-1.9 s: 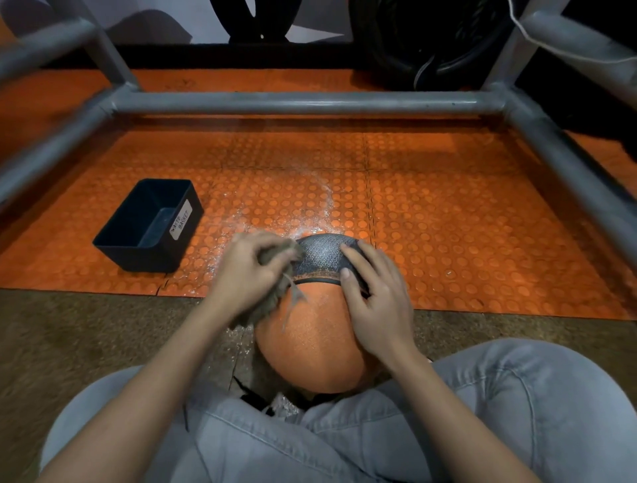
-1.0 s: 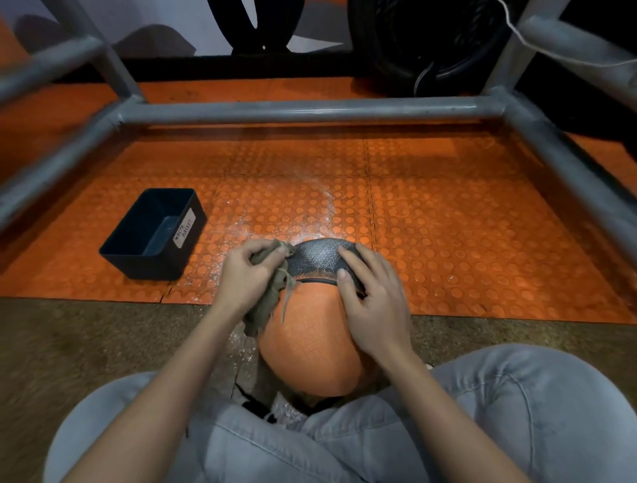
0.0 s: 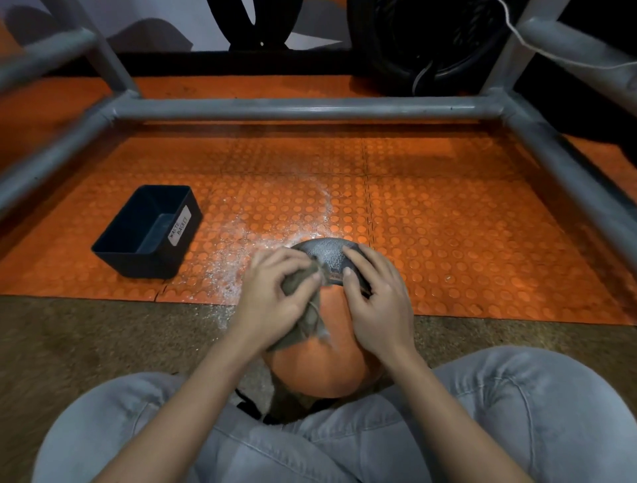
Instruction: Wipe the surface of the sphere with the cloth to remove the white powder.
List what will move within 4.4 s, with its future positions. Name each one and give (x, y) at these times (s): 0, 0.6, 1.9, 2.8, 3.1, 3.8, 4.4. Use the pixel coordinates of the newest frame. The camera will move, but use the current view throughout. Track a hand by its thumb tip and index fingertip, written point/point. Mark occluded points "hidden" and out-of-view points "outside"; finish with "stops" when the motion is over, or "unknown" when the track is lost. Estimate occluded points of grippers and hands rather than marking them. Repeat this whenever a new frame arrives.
orange and black medicine ball: (324, 319) (320, 318) (320, 307) (325, 283) (321, 287) stops
gray-green cloth: (301, 302) (291, 296) (270, 283) (259, 275) (269, 275) (296, 284) (300, 279)
left hand: (321, 270)/(321, 269) (317, 264)/(318, 261) (281, 240)/(285, 239) (256, 245)/(265, 249) (266, 238)/(274, 245) (312, 256)/(314, 253) (318, 255)/(321, 251)
right hand: (350, 267)/(343, 245) (343, 270)/(338, 247) (349, 248)/(346, 232) (372, 242)/(376, 240) (315, 273)/(334, 224) (316, 291)/(339, 225) (314, 293)/(335, 226)

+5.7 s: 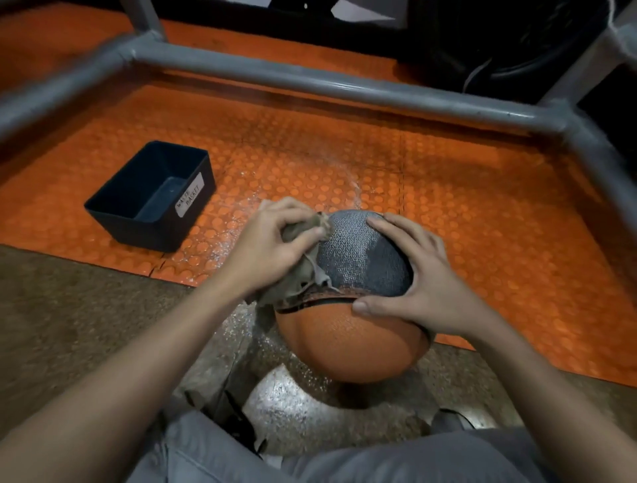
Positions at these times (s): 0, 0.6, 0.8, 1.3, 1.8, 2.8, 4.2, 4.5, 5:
gray-green cloth: (298, 263) (326, 287) (305, 268) (338, 290) (328, 281) (315, 272) (329, 274) (343, 285) (344, 284)
left hand: (333, 228)/(333, 228) (360, 267)/(362, 262) (337, 233)/(336, 230) (365, 263)/(365, 259) (354, 247)/(352, 247) (341, 233)/(338, 235) (353, 238)/(348, 242) (366, 248)/(363, 254) (368, 249)/(363, 251)
right hand: (359, 307)/(365, 217) (354, 296)/(371, 210) (353, 294)/(375, 208) (356, 323)/(373, 214) (363, 312)/(381, 210) (347, 315)/(378, 213) (346, 312)/(384, 213) (357, 309)/(383, 214) (350, 311)/(385, 215)

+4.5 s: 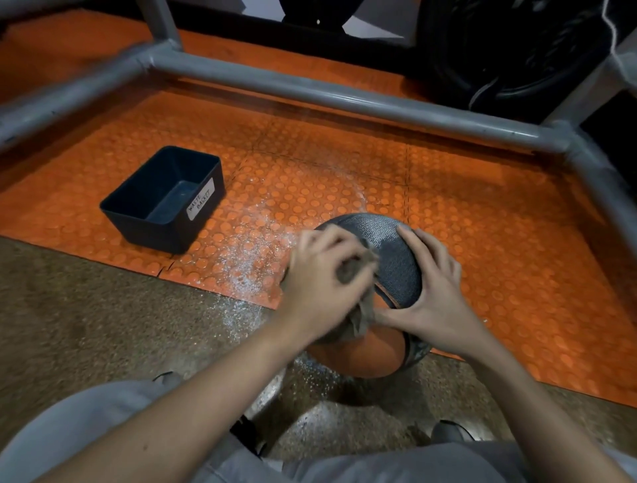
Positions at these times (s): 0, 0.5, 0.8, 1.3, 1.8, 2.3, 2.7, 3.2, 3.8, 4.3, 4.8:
orange and black medicine ball: (364, 295) (367, 295) (362, 292) (363, 294) (361, 299) (368, 304) (377, 308) (384, 308) (381, 305) (377, 300) (381, 295)
gray-green cloth: (351, 293) (352, 291) (302, 278) (297, 277) (302, 274) (340, 286) (321, 286) (332, 285) (372, 303) (377, 308) (348, 277)
left hand: (375, 258)/(372, 263) (377, 259)/(372, 261) (311, 227)/(310, 242) (307, 229)/(307, 242) (319, 228)/(317, 241) (361, 247)/(362, 249) (332, 238)/(330, 252) (343, 239)/(345, 251) (403, 276)/(404, 271) (410, 290)/(414, 287) (367, 238)/(370, 243)
right hand: (364, 316)/(392, 226) (358, 318)/(393, 227) (364, 308)/(392, 221) (366, 317)/(395, 226) (377, 335)/(392, 230) (396, 254)/(387, 228) (412, 258)/(401, 231) (425, 256)/(413, 231) (421, 252)/(410, 229) (426, 242)/(413, 221) (429, 238)/(420, 220)

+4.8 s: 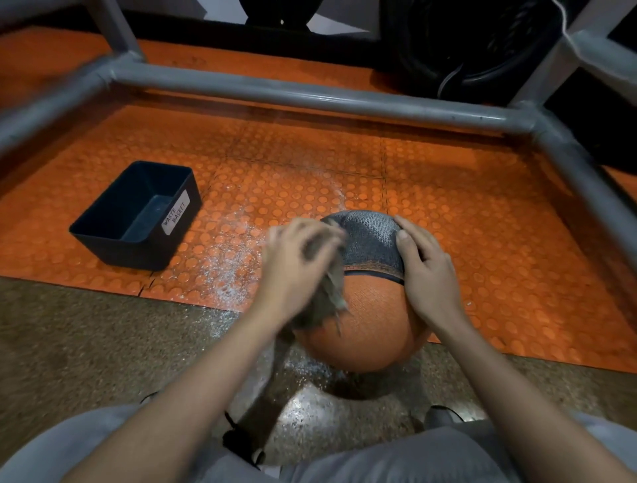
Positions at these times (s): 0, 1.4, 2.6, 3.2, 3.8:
orange and black medicine ball: (361, 291) (327, 313) (336, 311) stops
gray-green cloth: (325, 277) (279, 271) (317, 301) (286, 269) (294, 279)
left hand: (339, 236)/(344, 241) (300, 226)/(302, 226) (348, 274)/(349, 271) (318, 229)/(315, 231) (327, 250)/(325, 252)
right hand: (401, 230)/(392, 213) (324, 329)/(349, 229) (333, 318)/(351, 227) (325, 323)/(342, 228) (331, 317)/(347, 223)

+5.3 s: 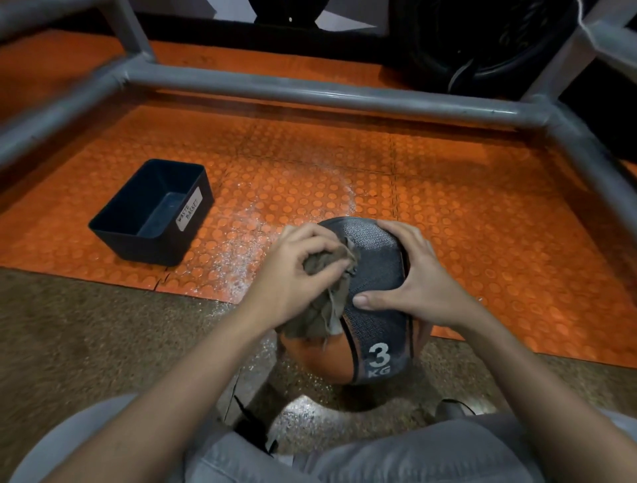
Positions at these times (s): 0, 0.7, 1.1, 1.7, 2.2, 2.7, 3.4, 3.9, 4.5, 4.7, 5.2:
gray-green cloth: (323, 291) (283, 272) (300, 284) (281, 274) (286, 275) (290, 282) (323, 287) (333, 292) (324, 292) (295, 290) (292, 282)
left hand: (353, 261)/(351, 257) (302, 228)/(304, 228) (321, 243)/(320, 244) (298, 229)/(304, 232) (303, 228)/(307, 233) (301, 232)/(305, 244) (335, 245)/(340, 249) (344, 252)/(350, 254) (334, 247)/(336, 249) (295, 235)/(297, 245) (306, 230)/(307, 240)
right hand: (349, 303)/(369, 219) (341, 302)/(364, 217) (351, 297)/(367, 217) (357, 306)/(371, 222) (359, 306)/(370, 221) (366, 300)/(375, 224) (367, 299)/(377, 222) (367, 299)/(380, 219) (366, 297)/(377, 219) (366, 294)/(377, 218) (369, 299)/(380, 222)

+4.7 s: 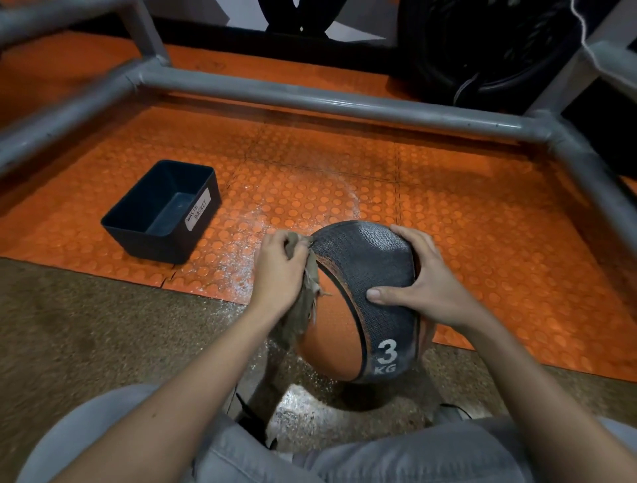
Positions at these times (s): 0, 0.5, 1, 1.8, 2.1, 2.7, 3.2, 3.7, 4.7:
orange and black medicine ball: (360, 301) (362, 303) (355, 306) (351, 312) (355, 312) (360, 304) (357, 305) (338, 310) (347, 308)
gray-green cloth: (301, 291) (298, 283) (287, 280) (300, 281) (304, 278) (322, 286) (301, 280) (278, 276) (282, 274)
left hand: (303, 238)/(304, 247) (313, 234)/(314, 243) (306, 235)/(308, 245) (323, 235)/(323, 242) (322, 233)/(323, 245) (337, 241)/(343, 247) (313, 233)/(317, 243) (291, 230)/(292, 247) (301, 232)/(303, 243)
right hand: (371, 296)/(383, 225) (374, 302)/(385, 228) (367, 321)/(371, 232) (363, 327)/(361, 237) (371, 322)/(370, 238) (370, 299)/(378, 227) (363, 302)/(375, 227) (342, 337)/(350, 236) (356, 324)/(366, 229)

